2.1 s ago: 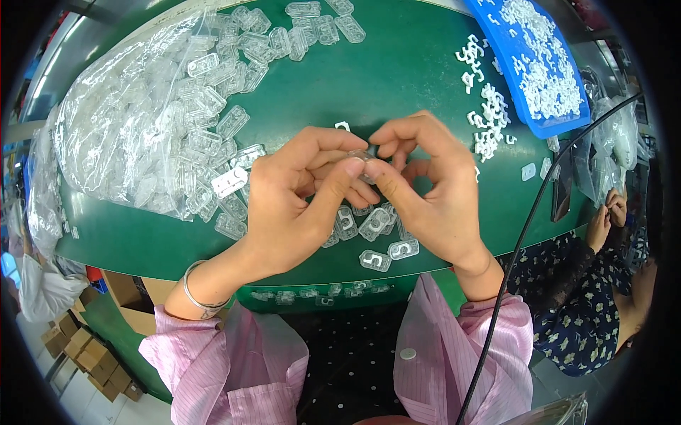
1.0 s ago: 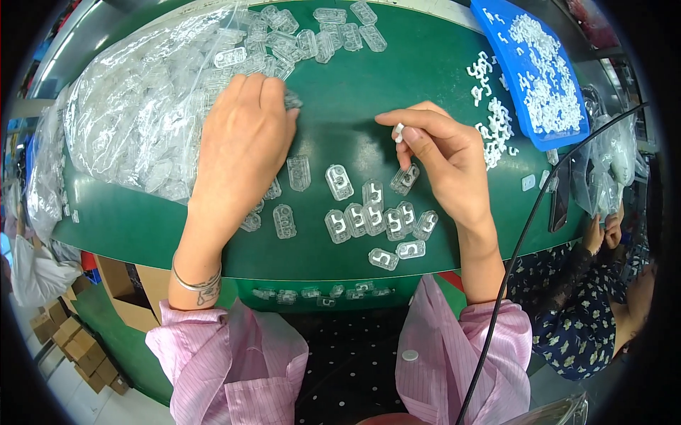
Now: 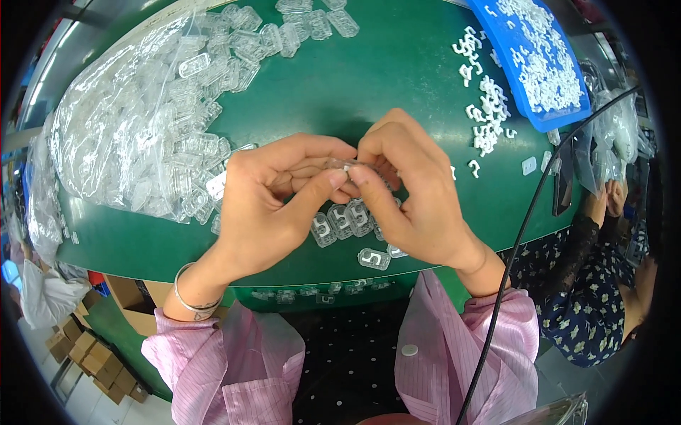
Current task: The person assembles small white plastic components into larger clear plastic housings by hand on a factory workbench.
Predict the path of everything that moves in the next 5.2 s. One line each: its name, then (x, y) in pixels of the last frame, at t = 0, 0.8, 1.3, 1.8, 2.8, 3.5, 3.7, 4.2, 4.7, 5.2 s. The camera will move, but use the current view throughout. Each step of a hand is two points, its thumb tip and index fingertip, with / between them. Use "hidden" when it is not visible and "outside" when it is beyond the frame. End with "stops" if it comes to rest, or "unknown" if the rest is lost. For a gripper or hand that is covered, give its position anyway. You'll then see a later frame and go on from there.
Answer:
clear plastic housing: (340, 168) (389, 198) stops
clear plastic housing: hidden hidden (331, 166) (322, 131) (331, 145) (351, 163) (350, 181) (372, 174) stops
clear plastic housing: hidden hidden hidden hidden hidden hidden hidden (254, 160) (274, 141) (360, 146)
small white plastic hook: (346, 168) (388, 199) stops
small white plastic hook: hidden (428, 119) (412, 142) (408, 106) (382, 122) (354, 162) (353, 183) (373, 173) stops
small white plastic hook: hidden hidden hidden hidden hidden hidden hidden (473, 67) (479, 73) (395, 125)
left hand: (339, 172)/(350, 154) (240, 154)/(246, 139) (323, 137)/(329, 139) (314, 127)/(333, 115) (315, 137)/(322, 109) (349, 164)/(354, 149) (346, 180)/(348, 168) (243, 154)/(245, 124) (278, 147)/(277, 128) (348, 161)/(352, 137)
right hand: (359, 170)/(368, 162) (438, 123)/(429, 109) (424, 148)/(416, 132) (412, 109)/(410, 104) (394, 122)/(386, 106) (360, 170)/(366, 155) (364, 174)/(369, 171) (478, 73)/(474, 63) (488, 80)/(485, 72) (409, 115)/(388, 107)

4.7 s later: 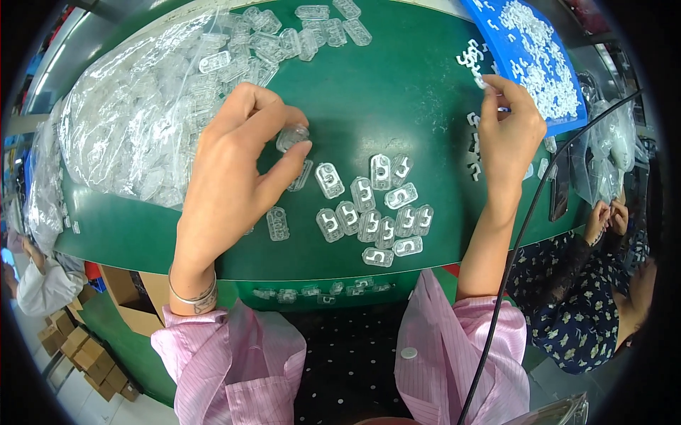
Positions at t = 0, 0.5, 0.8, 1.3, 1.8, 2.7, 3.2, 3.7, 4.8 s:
clear plastic housing: (292, 137) (371, 146) (343, 152) (313, 120) (361, 151) (354, 167) (366, 166) (376, 165) (376, 165)
clear plastic housing: (300, 175) (300, 175) (300, 175) (300, 175) (300, 175) (300, 175) (300, 175) (322, 153) (359, 156)
small white plastic hook: (481, 82) (403, 128) (373, 143) (407, 121) (367, 159) (357, 169) (368, 166) (378, 163) (378, 163)
small white plastic hook: hidden (391, 132) (361, 143) (328, 107) (333, 117) (333, 117) (365, 123) (403, 131) (361, 159)
left hand: (294, 143)/(294, 125) (359, 159)/(364, 137) (362, 151)/(358, 134) (306, 116)/(308, 86) (356, 164)/(365, 128) (358, 165)/(364, 151) (273, 162)/(275, 138) (313, 162)/(320, 138) (353, 165)/(365, 144)
right hand: (489, 89)/(487, 81) (416, 119)/(397, 111) (376, 149)/(365, 141) (417, 122)/(400, 110) (384, 157)/(378, 146) (375, 164)/(377, 159) (352, 132)/(341, 123) (413, 120)/(403, 105) (368, 167)/(370, 150)

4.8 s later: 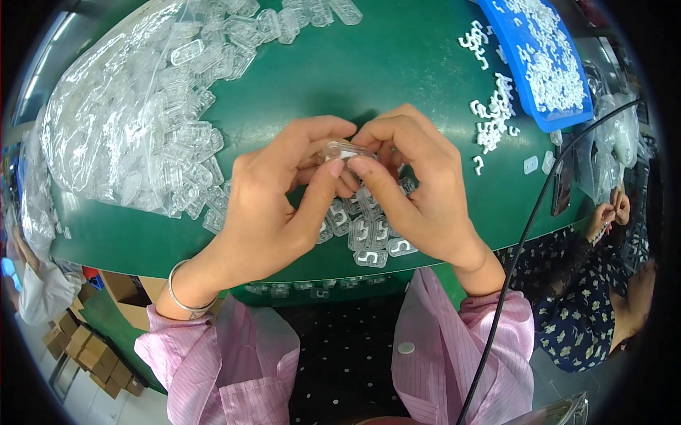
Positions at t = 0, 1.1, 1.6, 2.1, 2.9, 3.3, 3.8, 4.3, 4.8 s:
clear plastic housing: (346, 152) (305, 139) stops
clear plastic housing: hidden hidden (318, 174) (384, 119) (364, 138) (362, 149) (372, 209) (358, 233) (358, 233)
small white plastic hook: (348, 155) (304, 138) stops
small white plastic hook: hidden (474, 89) (476, 105) (416, 120) (382, 160) (363, 153) (375, 209) (360, 232) (360, 232)
small white plastic hook: hidden hidden hidden (406, 113) (381, 117) (381, 117) (381, 117) (395, 106) (396, 117)
left hand: (339, 162)/(353, 138) (258, 242)/(263, 221) (322, 199)/(333, 158) (409, 131)/(409, 105) (348, 151)/(359, 110) (357, 168)/(367, 132) (362, 212)/(373, 197) (202, 156)/(203, 140) (326, 151)/(320, 125)
right hand: (357, 162)/(359, 144) (481, 88)/(480, 86) (490, 100)/(485, 87) (425, 111)/(420, 107) (391, 154)/(395, 143) (373, 154)/(388, 148) (408, 155)/(403, 148) (407, 113)/(407, 105) (404, 122)/(399, 108)

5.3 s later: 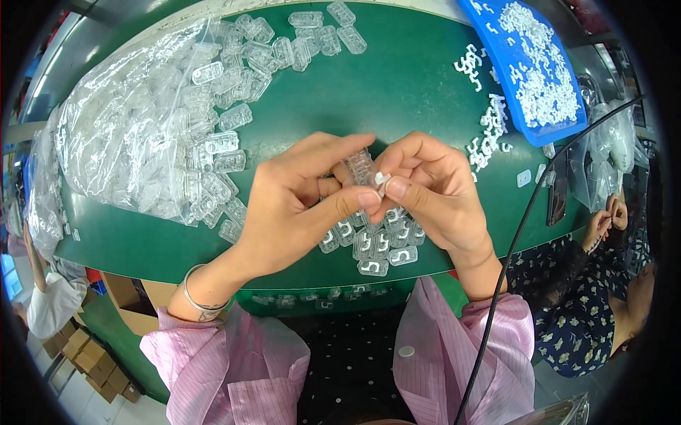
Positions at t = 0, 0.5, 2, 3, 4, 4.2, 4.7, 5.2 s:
clear plastic housing: (362, 170) (363, 164) (390, 212) (390, 212) hidden hidden hidden hidden
clear plastic housing: hidden hidden hidden (369, 175) (359, 190) (361, 211) hidden hidden
clear plastic housing: (229, 161) (229, 161) (229, 161) (229, 161) (229, 161) (240, 163) (268, 167) (295, 171)
small white plastic hook: (382, 181) (365, 182) (389, 211) (389, 211) hidden hidden hidden hidden
small white plastic hook: hidden hidden hidden (395, 163) (366, 189) (360, 208) hidden hidden
left hand: (361, 179)/(368, 143) (342, 148)/(361, 151) (261, 198)/(263, 181) (358, 180)/(367, 149) (366, 195)/(366, 181) (355, 212)/(357, 194) (222, 166)/(230, 144) (279, 156)/(296, 139)
right hand: (389, 183)/(379, 169) (370, 189)/(374, 174) (470, 127)/(472, 122) (414, 166)/(407, 155) (375, 189)/(384, 181) (442, 140)/(452, 130) (451, 140)/(455, 126) (454, 104)/(462, 113)

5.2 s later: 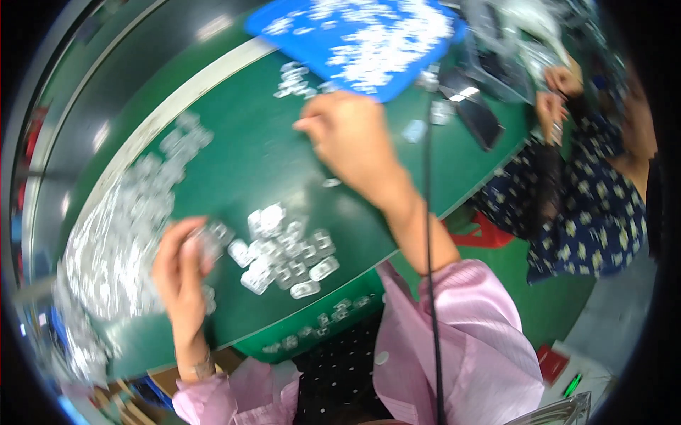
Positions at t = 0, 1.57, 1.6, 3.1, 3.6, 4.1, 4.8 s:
clear plastic housing: (206, 244) (243, 226) (245, 224) (227, 211) stops
clear plastic housing: (166, 242) (166, 242) (166, 242) (180, 228) (269, 219) (260, 219) (227, 216)
small white plastic hook: hidden (251, 230) (253, 229) (231, 210) stops
small white plastic hook: hidden hidden hidden (318, 138) (272, 210) (241, 174) (270, 129)
left hand: (192, 240)/(200, 223) (240, 232)/(239, 209) (243, 233)/(242, 209) (173, 243)/(171, 223) (257, 229)/(264, 208) (251, 229)/(250, 205) (217, 228)/(214, 206)
right hand: (301, 123)/(316, 123) (262, 233)/(255, 222) (263, 232)/(256, 220) (314, 130)/(307, 128) (280, 208)/(269, 204) (274, 207)/(269, 198) (290, 126)/(276, 121)

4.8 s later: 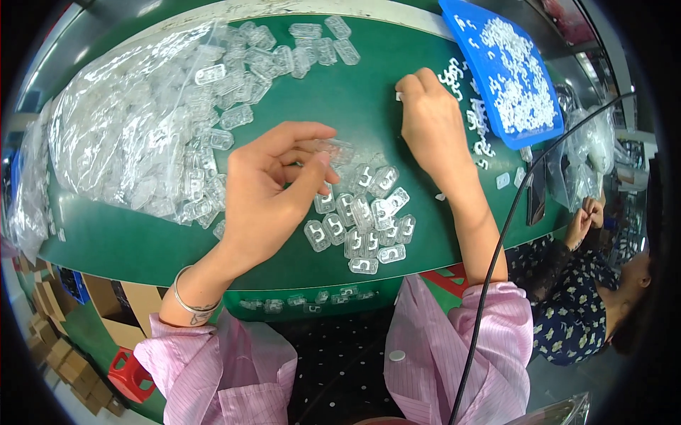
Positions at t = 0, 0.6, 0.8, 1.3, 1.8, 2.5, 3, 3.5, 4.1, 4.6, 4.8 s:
clear plastic housing: (335, 152) (349, 168) (353, 171) (357, 170) (354, 174) (357, 184) (349, 207) (342, 229) (342, 229) (342, 229) hidden
clear plastic housing: (217, 139) (217, 139) (217, 139) (217, 139) (217, 139) (217, 139) (217, 139) (251, 137) (368, 165) (362, 165) (360, 174)
small white plastic hook: (399, 96) (377, 165) (378, 166) (364, 174) (366, 180) (359, 182) (349, 206) (340, 228) (340, 228) (340, 228) hidden
small white plastic hook: (420, 141) (420, 141) (420, 141) (420, 141) (420, 141) (420, 141) (419, 145) (395, 149) (374, 171) (365, 179) (358, 177)
left hand: (321, 158)/(328, 132) (340, 178)/(353, 154) (337, 180)/(354, 151) (342, 184)/(354, 151) (344, 186)/(357, 155) (353, 184)/(362, 165) (358, 220)/(372, 203) (230, 149)/(248, 127) (357, 171)/(365, 155) (348, 171)/(357, 149) (348, 189)/(363, 158)
right hand: (415, 105)/(409, 93) (384, 171)/(381, 156) (391, 167)/(382, 155) (376, 168)/(377, 156) (380, 174)/(377, 166) (365, 186)/(369, 174) (426, 147)/(425, 133) (406, 145)/(400, 139) (383, 170)/(374, 158) (379, 179)/(383, 167) (377, 179)/(378, 170)

